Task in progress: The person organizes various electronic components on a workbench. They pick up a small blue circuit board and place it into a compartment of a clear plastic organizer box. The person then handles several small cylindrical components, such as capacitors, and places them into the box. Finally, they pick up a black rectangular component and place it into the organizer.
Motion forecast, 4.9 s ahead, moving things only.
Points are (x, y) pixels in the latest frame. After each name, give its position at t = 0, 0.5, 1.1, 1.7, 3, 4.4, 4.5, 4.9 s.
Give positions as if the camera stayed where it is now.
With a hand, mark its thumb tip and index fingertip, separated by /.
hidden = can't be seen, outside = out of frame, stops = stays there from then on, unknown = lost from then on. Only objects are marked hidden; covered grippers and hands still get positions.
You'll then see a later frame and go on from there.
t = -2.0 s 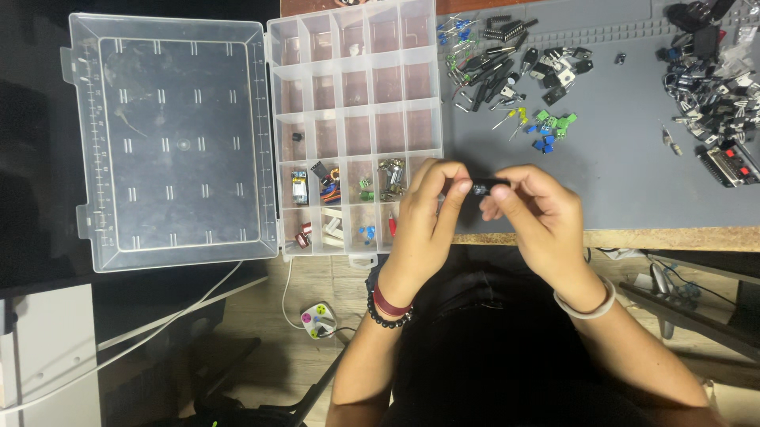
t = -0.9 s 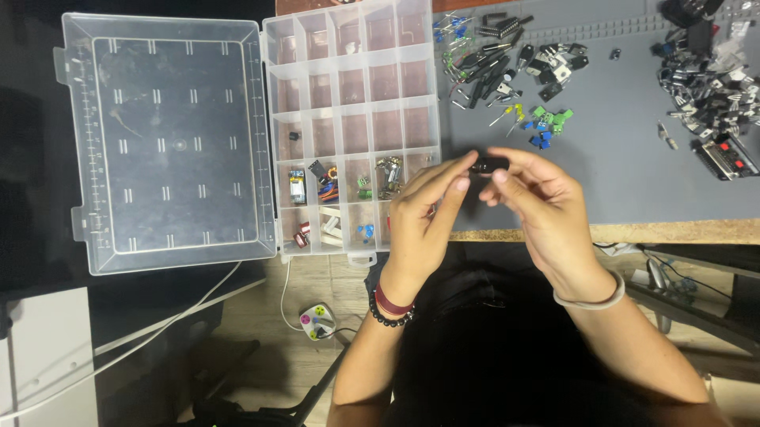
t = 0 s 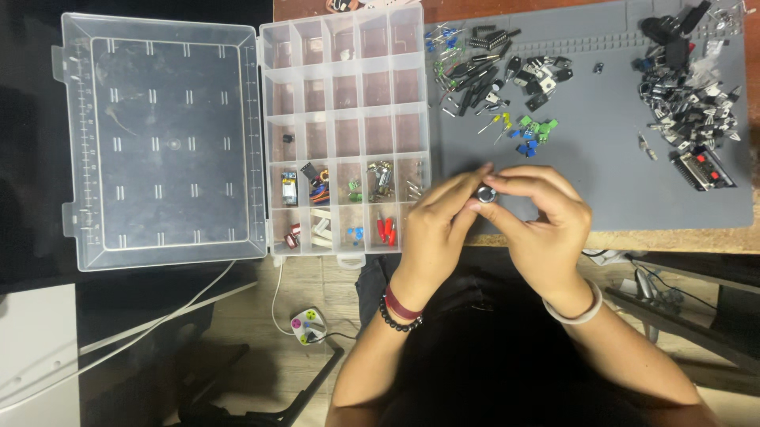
black cylindrical capacitor: (486, 193) (498, 188) (478, 184) (471, 189) (484, 183) (491, 197) (495, 190) (498, 195)
left hand: (483, 195)/(492, 167) (491, 190)/(499, 172) (463, 185)/(469, 167) (456, 177)/(462, 164) (463, 187)/(464, 170) (462, 191)/(481, 219) (470, 192)/(495, 196) (474, 192)/(505, 195)
right hand: (470, 196)/(489, 178) (482, 187)/(497, 173) (484, 190)/(480, 171) (465, 208)/(481, 189) (490, 186)/(499, 165) (491, 210)/(510, 187) (489, 204)/(510, 182) (496, 205)/(520, 194)

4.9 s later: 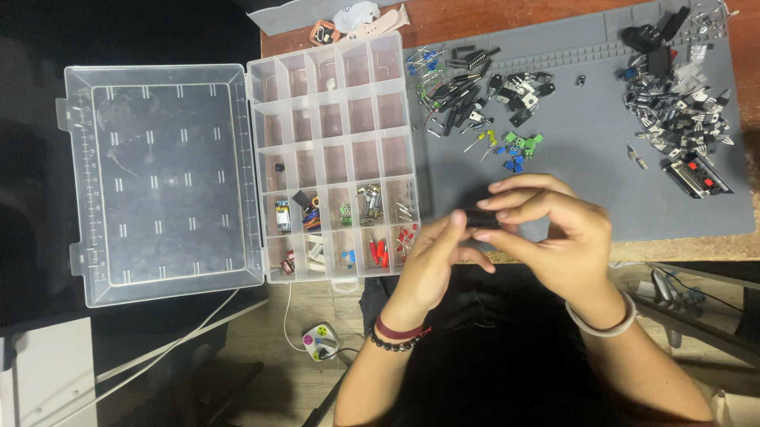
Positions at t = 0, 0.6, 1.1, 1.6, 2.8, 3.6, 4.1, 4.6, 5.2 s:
black cylindrical capacitor: (481, 219) (489, 232) (475, 209) (477, 205) (463, 213) (451, 221) (459, 221) (454, 220) (451, 222)
left hand: (459, 216)/(491, 216) (495, 253)/(486, 211) (461, 207)/(454, 190) (463, 210)/(454, 191) (475, 224)/(463, 196) (440, 204)/(446, 236) (444, 217)/(450, 239) (438, 212)/(447, 230) (431, 207)/(444, 223)
right hand: (476, 231)/(498, 220) (479, 235)/(488, 227) (475, 223)/(483, 202) (481, 215)/(481, 193) (475, 206)/(468, 192) (455, 227)/(452, 213) (462, 231)/(463, 211) (466, 231)/(459, 201) (452, 237)/(456, 199)

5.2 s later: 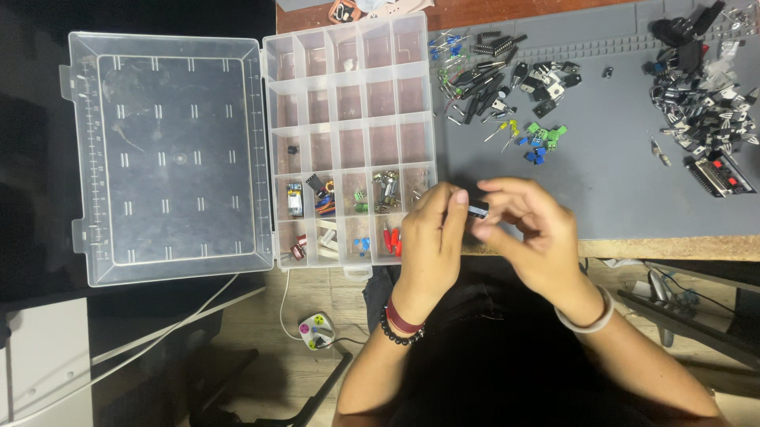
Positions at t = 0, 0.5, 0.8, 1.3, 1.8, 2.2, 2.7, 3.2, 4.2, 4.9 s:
black cylindrical capacitor: (476, 209) (473, 210) (468, 217) (481, 195) (489, 188) (493, 194) (496, 197) (490, 202) (490, 209) (488, 201)
left hand: (458, 192)/(468, 210) (456, 190)/(459, 217) (451, 188)/(456, 219) (471, 192)/(472, 186) (480, 210)/(480, 167) (493, 209)/(492, 179) (490, 210)/(482, 190) (485, 217)/(472, 189) (484, 220)/(476, 202) (480, 217)/(472, 194)
right hand: (475, 225)/(482, 186) (467, 227)/(476, 194) (468, 220)/(466, 206) (481, 207)/(484, 190) (487, 203)/(504, 150) (510, 191)/(512, 180) (504, 203)/(514, 187) (497, 215)/(514, 205) (498, 220)/(508, 209) (502, 213)/(496, 188)

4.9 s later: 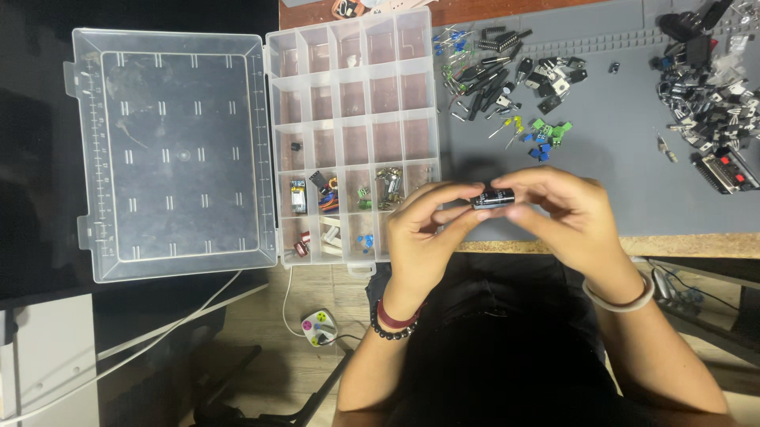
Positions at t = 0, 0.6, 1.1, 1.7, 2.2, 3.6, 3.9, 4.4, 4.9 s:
left hand: (484, 214)/(477, 190) (479, 201)/(481, 188) (474, 205)/(473, 198) (470, 202)/(473, 193) (471, 197)/(473, 188) (475, 194)/(479, 187) (470, 196)/(472, 193) (481, 204)/(480, 193) (507, 216)/(491, 171)
right hand: (507, 210)/(501, 185) (490, 214)/(500, 195) (500, 209)/(501, 184) (502, 209)/(512, 181) (510, 191)/(497, 189) (502, 200)/(498, 181) (495, 217)/(493, 187) (496, 202)/(499, 191) (505, 191)/(487, 187)

